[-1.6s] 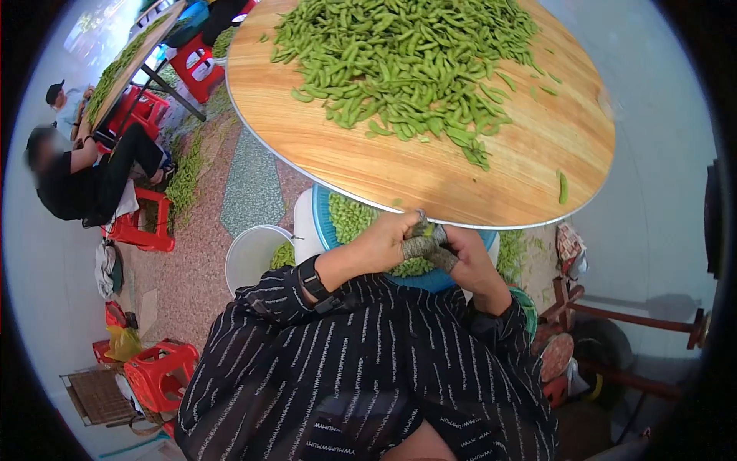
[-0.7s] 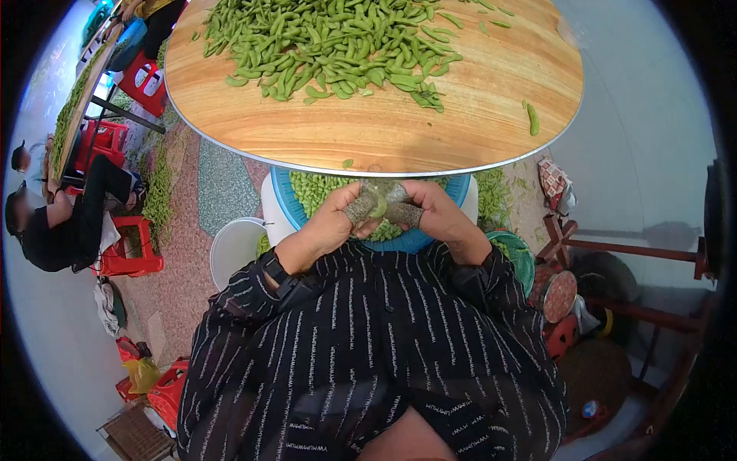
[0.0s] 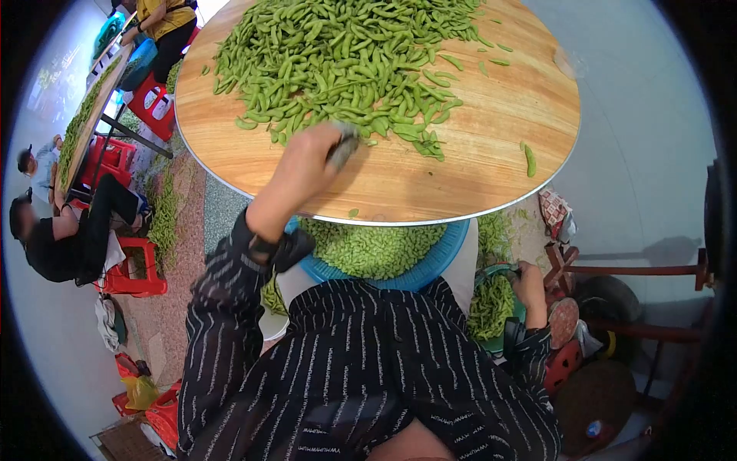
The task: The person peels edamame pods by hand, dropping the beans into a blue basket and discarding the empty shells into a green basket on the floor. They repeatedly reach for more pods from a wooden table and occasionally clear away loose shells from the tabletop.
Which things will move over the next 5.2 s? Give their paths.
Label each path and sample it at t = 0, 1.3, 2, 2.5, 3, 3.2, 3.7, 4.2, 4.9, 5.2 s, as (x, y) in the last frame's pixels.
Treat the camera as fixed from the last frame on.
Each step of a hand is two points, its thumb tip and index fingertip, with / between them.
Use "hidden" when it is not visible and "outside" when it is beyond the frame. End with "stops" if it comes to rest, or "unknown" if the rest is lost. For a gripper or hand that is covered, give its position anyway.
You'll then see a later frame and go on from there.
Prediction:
green edamame pod: hidden (400, 193) (397, 198) (392, 207) (388, 237) (385, 241) (423, 236) hidden hidden hidden
left hand: (353, 148)/(354, 139) (387, 201)/(390, 204) (381, 198)/(393, 206) (395, 221)/(395, 212) (373, 248)/(379, 246) (366, 238)/(369, 248) (355, 264)/(362, 252) (388, 129)/(379, 114) (363, 122)/(367, 112) (383, 128)/(378, 114)
right hand: (514, 279)/(516, 269) (404, 207)/(401, 207) (400, 213)/(393, 205) (401, 217)/(401, 221) (391, 252)/(391, 256) (395, 245)/(392, 248) (431, 244)/(426, 247) (504, 283)/(507, 278) (429, 233)/(424, 221) (437, 210)/(430, 193)

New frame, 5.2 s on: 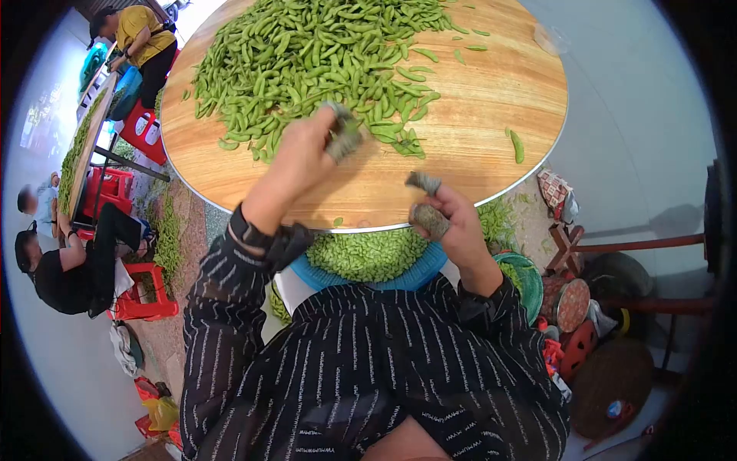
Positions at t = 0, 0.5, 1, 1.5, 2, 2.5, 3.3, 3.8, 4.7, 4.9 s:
green edamame pod: (351, 124) (376, 206) (379, 211) (380, 222) (376, 229) (374, 240) hidden hidden hidden hidden
left hand: (352, 136)/(345, 121) (372, 225)/(372, 214) (355, 230)/(360, 214) (377, 240)/(378, 220) (353, 211)/(366, 224) (368, 241)/(375, 233) (354, 145)/(344, 141) (351, 250)/(377, 233) (343, 153)/(346, 150) (346, 107)/(340, 96)
right hand: (418, 212)/(409, 195) (393, 201)/(386, 188) (389, 223)/(381, 217) (393, 227)/(386, 221) (394, 237)/(386, 230) (380, 246)/(378, 245) (512, 274)/(518, 270) (500, 277)/(505, 271) (494, 286)/(498, 281) (495, 285)/(498, 278)

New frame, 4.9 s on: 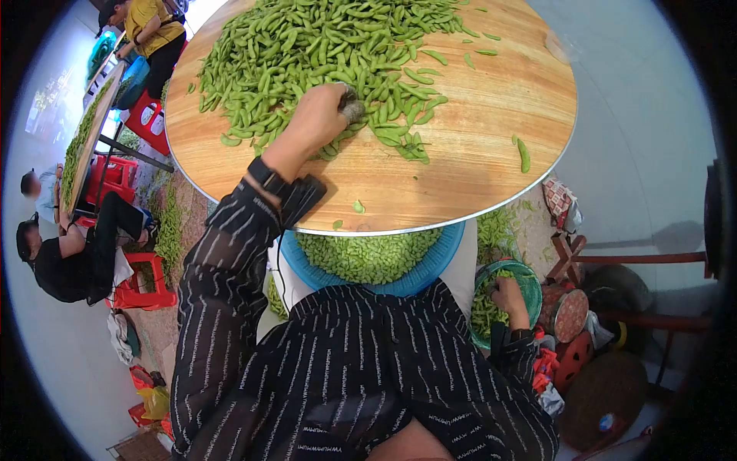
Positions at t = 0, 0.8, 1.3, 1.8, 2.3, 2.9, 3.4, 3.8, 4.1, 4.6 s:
green edamame pod: hidden (373, 197) (377, 211) (383, 221) (383, 226) (381, 230) (373, 222) (373, 220) (369, 236) hidden
left hand: (350, 108)/(345, 97) (368, 203)/(365, 180) (368, 231)/(373, 218) (365, 243)/(372, 219) (380, 240)/(379, 226) (373, 239)/(371, 237) (367, 242)/(358, 233) (367, 237)/(368, 231) (371, 243)/(373, 241) (350, 289)/(351, 279)
right hand: (494, 293)/(497, 287) (394, 214)/(389, 215) (404, 223)/(398, 217) (394, 227)/(389, 230) (393, 237)/(384, 229) (390, 235)/(386, 236) (384, 236)/(375, 232) (376, 239)/(372, 233) (378, 251)/(377, 245) (414, 270)/(416, 263)

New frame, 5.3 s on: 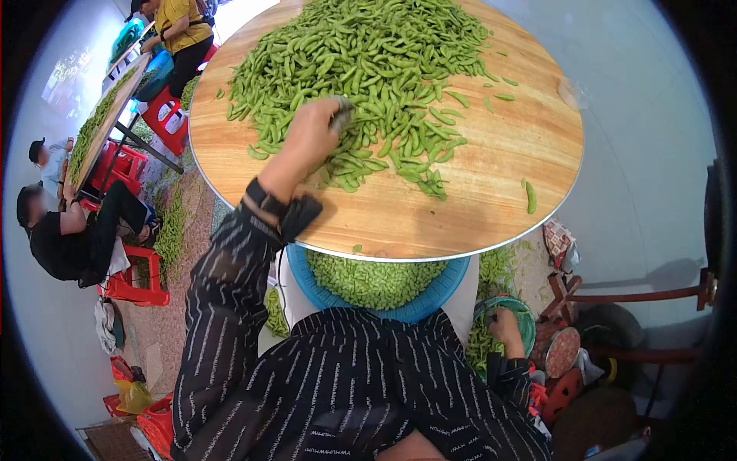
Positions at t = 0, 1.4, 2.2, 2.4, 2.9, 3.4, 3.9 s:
green edamame pod: hidden hidden hidden hidden (403, 208) (407, 243) (408, 240)
left hand: (347, 115)/(347, 109) (329, 113)/(335, 108) (361, 101)/(357, 89) (352, 86)/(352, 79) (403, 223)/(395, 202) (376, 247)/(398, 222) (388, 255)/(397, 236)
right hand: (489, 320)/(495, 318) (481, 326)/(483, 321) (482, 324)/(483, 317) (479, 317)/(480, 313) (417, 236)/(412, 213) (418, 253)/(415, 247) (418, 256)/(410, 251)

